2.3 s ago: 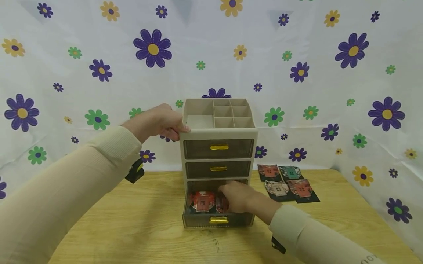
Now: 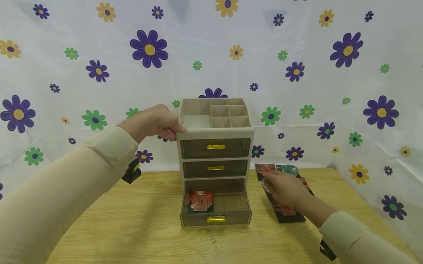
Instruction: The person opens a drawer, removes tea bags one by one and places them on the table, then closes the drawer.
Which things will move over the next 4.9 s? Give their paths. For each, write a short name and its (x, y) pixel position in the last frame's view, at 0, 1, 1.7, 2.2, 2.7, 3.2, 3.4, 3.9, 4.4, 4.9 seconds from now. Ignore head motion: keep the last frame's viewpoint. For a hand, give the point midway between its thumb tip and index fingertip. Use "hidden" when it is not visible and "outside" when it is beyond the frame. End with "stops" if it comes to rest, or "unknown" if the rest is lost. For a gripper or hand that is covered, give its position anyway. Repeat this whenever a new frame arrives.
red and black tea bag: (200, 202) (200, 203) (247, 174) (297, 179) (316, 204) stops
right hand: (255, 181) (198, 197) (247, 170) (290, 169) (296, 186) (297, 188) (296, 183) (252, 187) (219, 217) (212, 218)

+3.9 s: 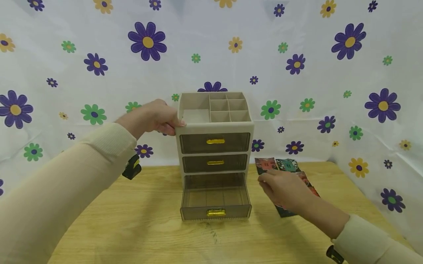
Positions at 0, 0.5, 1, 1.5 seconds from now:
right hand: (251, 181) (218, 210) (211, 211) unknown

